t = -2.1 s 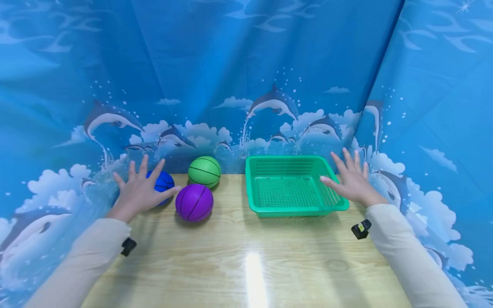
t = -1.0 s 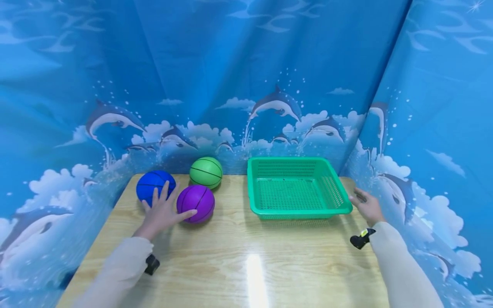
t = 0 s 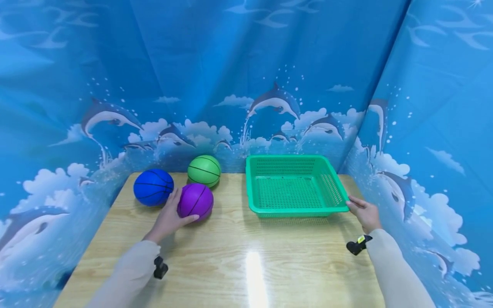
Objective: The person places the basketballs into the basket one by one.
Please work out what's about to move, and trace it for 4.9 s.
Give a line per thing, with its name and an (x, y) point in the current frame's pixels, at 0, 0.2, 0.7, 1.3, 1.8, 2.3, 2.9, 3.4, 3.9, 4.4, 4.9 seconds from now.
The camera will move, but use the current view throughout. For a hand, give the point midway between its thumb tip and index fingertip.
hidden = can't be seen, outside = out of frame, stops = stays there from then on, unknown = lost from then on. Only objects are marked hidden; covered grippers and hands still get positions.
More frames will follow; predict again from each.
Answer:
purple basketball: (195, 203) (195, 202) (195, 202) (198, 192) (242, 173) (276, 183) (281, 191) (280, 194) (288, 190) (277, 195) (277, 195)
left hand: (188, 201) (190, 200) (189, 198) (193, 191) (237, 171) (272, 179) (277, 186) (277, 189) (275, 184) (275, 179) (247, 170)

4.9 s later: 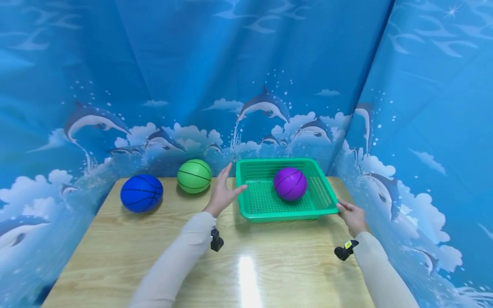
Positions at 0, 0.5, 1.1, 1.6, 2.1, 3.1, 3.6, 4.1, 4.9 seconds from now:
blue basketball: (142, 193) (142, 193) (142, 193) (143, 193) (142, 193) (144, 194) (141, 191) (177, 163) (285, 171)
left hand: (238, 173) (195, 174) (154, 175) (135, 182) (132, 186) (137, 189) (134, 186) (170, 160) (279, 167)

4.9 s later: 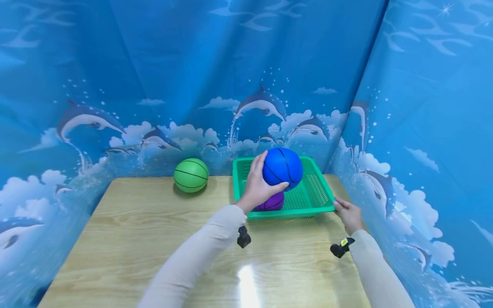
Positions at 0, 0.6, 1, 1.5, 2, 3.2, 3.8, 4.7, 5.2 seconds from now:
blue basketball: (282, 169) (303, 183) (305, 188) (305, 188) (305, 189) (286, 179) stops
left hand: (276, 166) (299, 179) (303, 184) (303, 184) (302, 185) (297, 188) (261, 170) (201, 165) (190, 173)

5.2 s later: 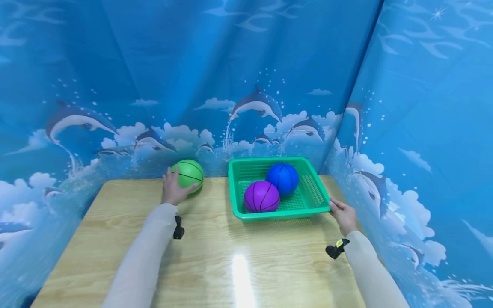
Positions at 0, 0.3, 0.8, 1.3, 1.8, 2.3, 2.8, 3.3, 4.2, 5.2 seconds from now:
green basketball: (186, 176) (187, 176) (192, 183) (196, 187) (198, 191) (197, 185) (241, 163) (291, 176) (300, 189) (303, 189)
left hand: (185, 175) (185, 177) (190, 180) (191, 177) (193, 183) (191, 177) (234, 158) (286, 171) (298, 183) (302, 194)

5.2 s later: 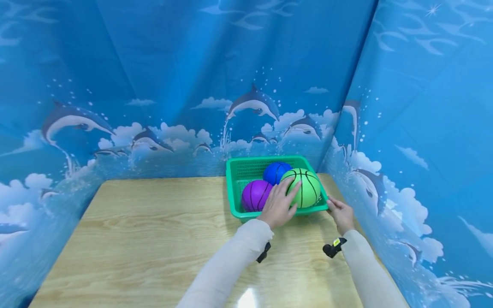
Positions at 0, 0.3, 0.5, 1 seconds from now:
left hand: (299, 193) (302, 196) (307, 201) unknown

